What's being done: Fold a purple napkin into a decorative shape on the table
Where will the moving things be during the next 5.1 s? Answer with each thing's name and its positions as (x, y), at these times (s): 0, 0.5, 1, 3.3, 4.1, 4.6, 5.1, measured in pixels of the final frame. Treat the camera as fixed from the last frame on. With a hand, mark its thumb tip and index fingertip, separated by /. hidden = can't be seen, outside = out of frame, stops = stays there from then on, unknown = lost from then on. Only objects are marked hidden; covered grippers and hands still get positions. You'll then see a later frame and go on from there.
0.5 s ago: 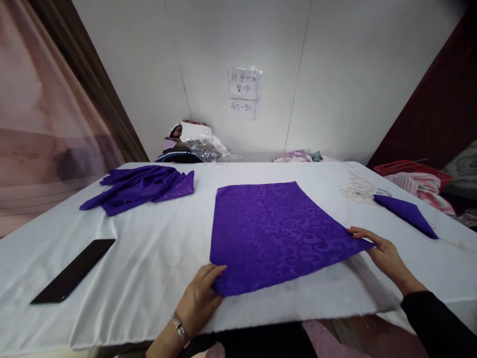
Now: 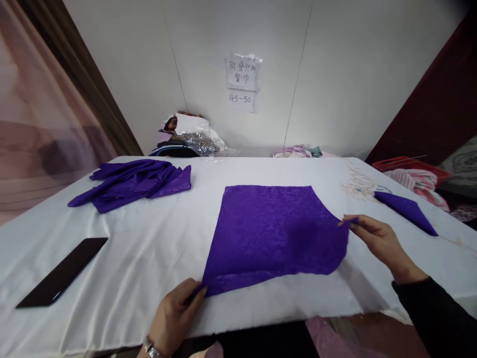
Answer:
purple napkin: (270, 231) (250, 227) (251, 226) (244, 228) (242, 219) (248, 224) (260, 233)
right hand: (349, 225)/(343, 223) (289, 193)/(289, 195) (279, 196)/(281, 199) (233, 186)/(235, 180) (263, 245)/(249, 234) (274, 240)/(257, 237) (264, 313)/(248, 297)

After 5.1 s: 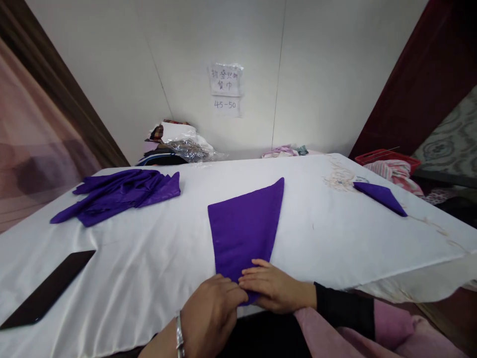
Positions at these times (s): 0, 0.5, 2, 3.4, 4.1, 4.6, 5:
purple napkin: (247, 229) (251, 232) (251, 232) (247, 238) (248, 211) (252, 232) (253, 229)
left hand: (231, 307)/(247, 309) (244, 237)/(256, 248) (263, 238)/(261, 244) (232, 246)/(226, 260) (173, 233)/(177, 237) (164, 292)/(173, 289) (215, 260)/(213, 253)
right hand: (254, 302)/(238, 289) (259, 298)/(276, 303) (260, 251)/(269, 258) (274, 184)/(280, 185) (322, 184)/(318, 188) (342, 219)/(339, 215) (285, 219)/(278, 215)

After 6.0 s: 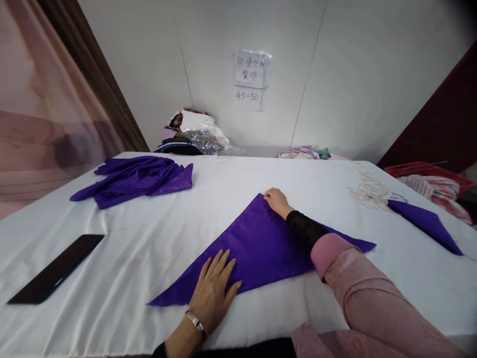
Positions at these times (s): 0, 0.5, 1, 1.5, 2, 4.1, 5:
purple napkin: (258, 246) (258, 245) (263, 234) (260, 235) (256, 235) hidden (259, 232)
left hand: (237, 282)/(237, 260) (237, 281)/(234, 258) (238, 279)/(235, 256) (256, 269)/(248, 239) (255, 267)/(246, 240) unknown
right hand: (265, 197)/(264, 200) (263, 195)/(262, 198) (246, 261)/(241, 237) (247, 271)/(243, 242) (270, 265)/(271, 235) unknown

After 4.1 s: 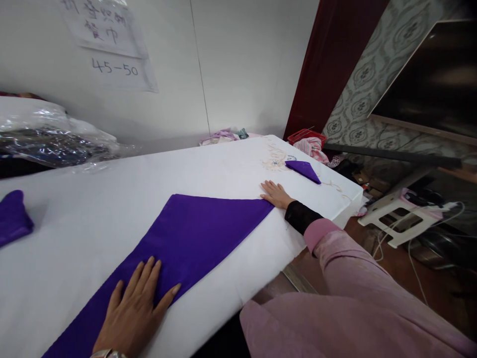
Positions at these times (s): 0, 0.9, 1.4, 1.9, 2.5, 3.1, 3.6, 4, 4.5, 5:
purple napkin: hidden (173, 245) (174, 248) (175, 247) (177, 245) (176, 247) (179, 242) (175, 245) (170, 252) (174, 258)

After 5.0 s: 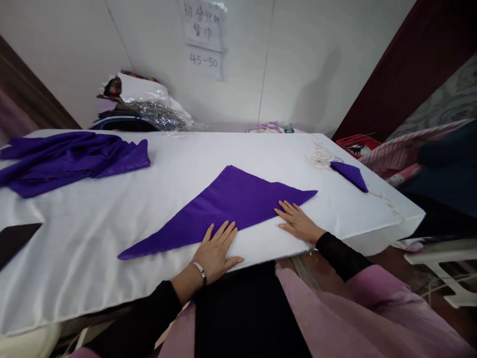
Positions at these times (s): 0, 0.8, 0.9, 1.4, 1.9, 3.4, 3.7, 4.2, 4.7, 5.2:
purple napkin: (225, 206) (237, 206) (238, 207) (238, 206) (238, 206) (238, 205) (235, 205) (236, 205) (235, 207) (231, 207)
left hand: (242, 258)/(238, 230) (247, 268)/(239, 234) (240, 269)/(232, 236) (206, 265)/(196, 245) (149, 261)/(151, 255) (126, 259)/(133, 253) (163, 251)/(164, 235) (201, 262)/(188, 236) (160, 263)/(142, 245) (210, 247)/(205, 223)

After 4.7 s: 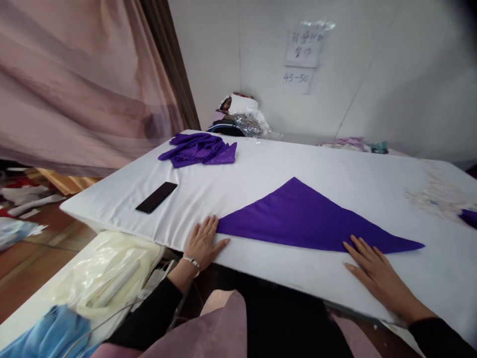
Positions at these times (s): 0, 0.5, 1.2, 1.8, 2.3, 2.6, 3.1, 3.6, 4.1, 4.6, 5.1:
purple napkin: (297, 219) (293, 217) (288, 208) (285, 209) (288, 213) (287, 214) (282, 221) (282, 220) (281, 220) (284, 214) (288, 208)
left hand: (227, 239)/(219, 218) (267, 246)/(267, 222) (269, 238)/(270, 218) (269, 239)/(271, 218) (242, 234)/(244, 220) (235, 226)/(232, 214) (228, 224)/(228, 215) (228, 225)/(229, 217) (229, 223)/(227, 216) (228, 220)/(226, 215) (232, 215)/(226, 218)
right hand: (348, 267)/(343, 244) (346, 263)/(341, 241) (382, 252)/(381, 235) (394, 251)/(399, 235) (345, 230)/(341, 216) (313, 187)/(310, 185) (298, 180)/(297, 181) (297, 177)/(296, 179) (297, 176)/(297, 178) (282, 203)/(285, 192) (258, 236)/(257, 209)

